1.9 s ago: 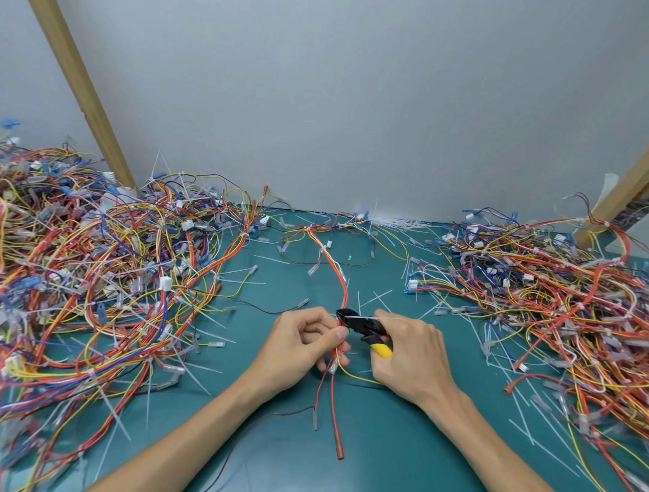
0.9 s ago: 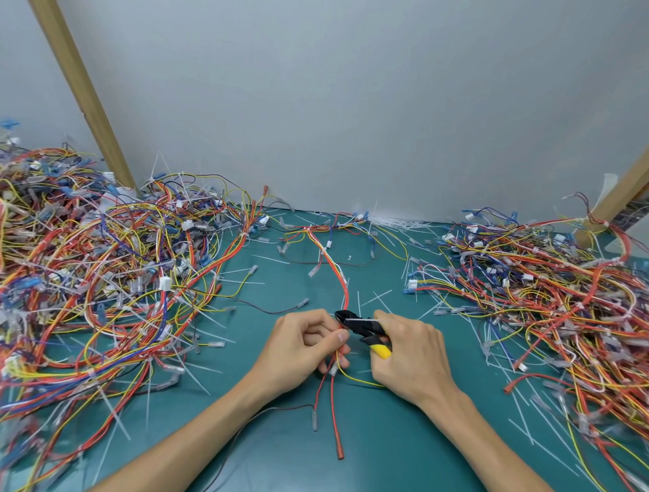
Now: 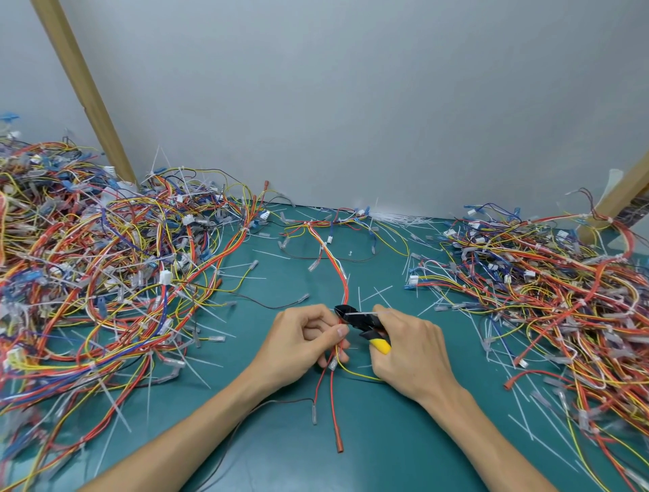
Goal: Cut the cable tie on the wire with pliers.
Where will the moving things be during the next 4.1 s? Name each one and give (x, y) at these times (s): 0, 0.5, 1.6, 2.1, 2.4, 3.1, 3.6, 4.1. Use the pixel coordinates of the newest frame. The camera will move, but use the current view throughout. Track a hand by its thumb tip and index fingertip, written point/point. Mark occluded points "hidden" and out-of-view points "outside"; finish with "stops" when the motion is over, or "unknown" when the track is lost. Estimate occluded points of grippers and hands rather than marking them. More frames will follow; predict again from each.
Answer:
right hand: (375, 344)/(374, 334) (378, 346)/(376, 338) (379, 346)/(381, 319) (381, 352)/(386, 334) (383, 350)/(385, 337) (385, 349)/(389, 339) (382, 353)/(385, 336) (381, 347)/(384, 333)

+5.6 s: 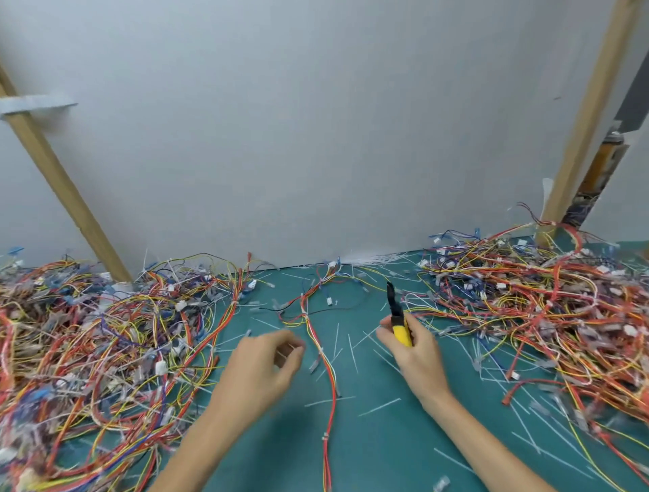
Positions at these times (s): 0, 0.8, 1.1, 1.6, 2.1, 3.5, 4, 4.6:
yellow and black cutting pliers: (400, 325) (404, 314) (398, 320) (409, 321) (411, 322) (391, 343) (377, 366) (378, 369)
red and yellow wire harness: (332, 377) (312, 385) (308, 323) (227, 374) (237, 384) (232, 387) stops
left hand: (300, 351)/(304, 356) (339, 278)/(338, 277) (313, 190)/(315, 192) (342, 316)/(339, 323) (324, 333)/(325, 339) (333, 338)/(319, 355) (334, 342)/(325, 347) (336, 343)/(329, 322)
right hand: (377, 330)/(382, 330) (391, 317)/(394, 328) (383, 327)/(400, 338) (386, 331)/(389, 314) (417, 303)/(385, 304) (389, 329)/(354, 341) (369, 344)/(341, 375) (367, 350)/(351, 371)

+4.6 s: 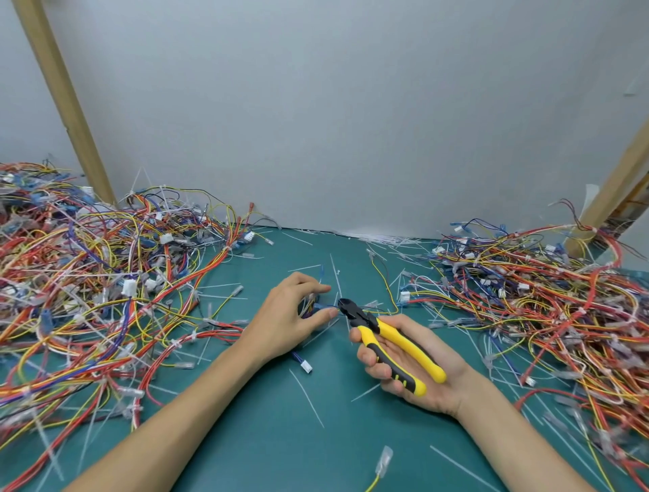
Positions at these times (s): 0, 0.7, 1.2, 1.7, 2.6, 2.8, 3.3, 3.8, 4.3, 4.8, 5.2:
yellow and black cutting pliers: (383, 342) (389, 341) (382, 338) (372, 334) (372, 336) (371, 336) (370, 336) (372, 336) (371, 336) stops
left hand: (335, 309)/(331, 286) (337, 312)/(317, 280) (334, 308)/(331, 298) (331, 295)/(332, 302) (331, 303)/(326, 315) stops
right hand: (373, 319)/(351, 338) (381, 317)/(344, 340) (368, 320)/(349, 339) (360, 307)/(340, 331) (362, 312)/(335, 334) (362, 312)/(335, 334) (358, 311)/(332, 336) (361, 311)/(335, 334) (361, 311)/(337, 333) (359, 309)/(337, 334) (359, 309)/(324, 334)

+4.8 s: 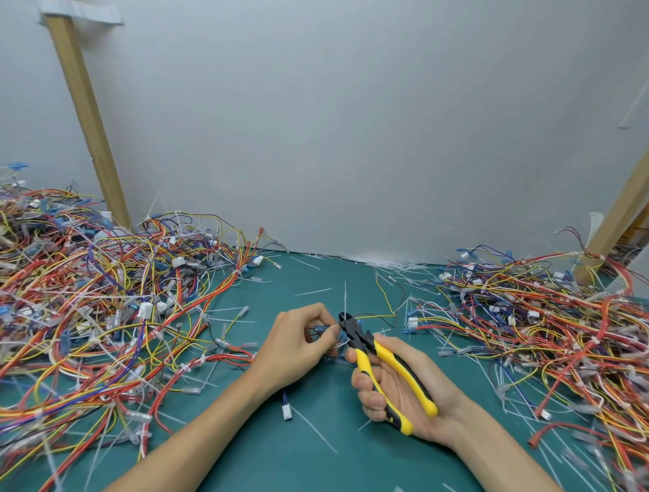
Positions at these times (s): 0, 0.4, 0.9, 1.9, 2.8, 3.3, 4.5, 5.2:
yellow and black cutting pliers: (378, 363) (374, 363) (375, 361) (366, 362) (368, 358) (367, 359) (365, 356) (360, 365)
left hand: (338, 326)/(334, 337) (339, 327)/(335, 338) (337, 328)/(335, 338) (331, 319)/(335, 324) stops
right hand: (367, 336)/(345, 362) (367, 336)/(332, 362) (365, 334)/(342, 361) (363, 331)/(319, 358) (361, 331)/(340, 359) (359, 330)/(340, 361) (361, 326)/(331, 362) (361, 326)/(334, 373)

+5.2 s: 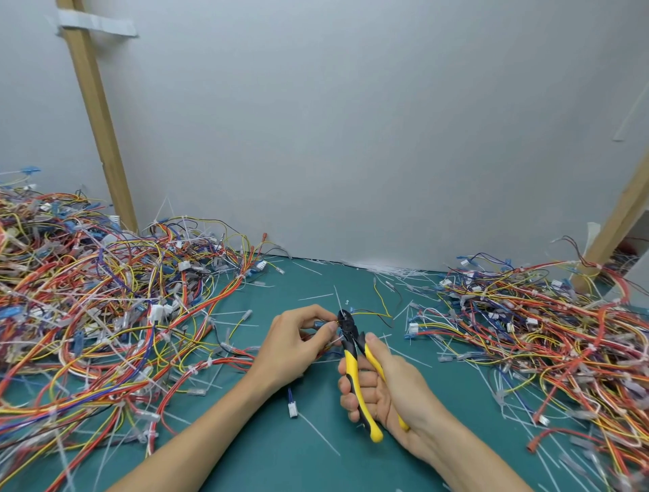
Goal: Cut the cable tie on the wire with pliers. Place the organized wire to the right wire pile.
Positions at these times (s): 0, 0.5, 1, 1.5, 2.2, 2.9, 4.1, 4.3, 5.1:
yellow and black cutting pliers: (363, 366) (368, 367) (393, 381) (403, 394) stops
red and yellow wire harness: (212, 362) (213, 362) (206, 365) (201, 367) (254, 394) (291, 397) (298, 394) (342, 350) (345, 354)
left hand: (334, 324)/(338, 328) (334, 325)/(343, 329) (333, 328)/(339, 332) (306, 309)/(323, 301) (314, 379)/(318, 354) (335, 326)/(352, 300) (291, 259)/(312, 250) (284, 259)/(303, 252) (271, 246)/(289, 241)
right hand: (363, 330)/(337, 375) (365, 333)/(341, 375) (366, 376)/(396, 381) (392, 384)/(387, 354) (337, 403)/(348, 405) (332, 399)/(313, 370) (306, 413)/(303, 389) (341, 344)/(342, 327) (327, 324)/(320, 313)

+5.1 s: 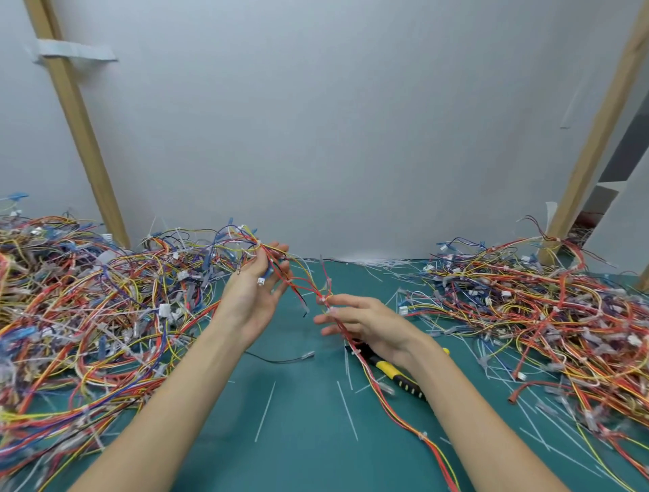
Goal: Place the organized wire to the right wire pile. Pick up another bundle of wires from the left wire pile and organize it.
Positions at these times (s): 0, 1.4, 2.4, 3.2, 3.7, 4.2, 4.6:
red and yellow wire harness: (346, 335) (338, 337) (434, 290) (488, 286) (472, 284) stops
left hand: (268, 248)/(284, 242) (325, 306)/(338, 321) (355, 358)/(365, 363) (346, 359)/(359, 367) (314, 325)/(315, 341) (310, 327)/(310, 341) (242, 285)/(231, 265)
right hand: (325, 313)/(318, 305) (332, 276)/(328, 249) (421, 226)/(421, 204) (476, 297)/(483, 279) (314, 344)/(312, 323) (310, 342)/(310, 320) (309, 343)/(309, 319)

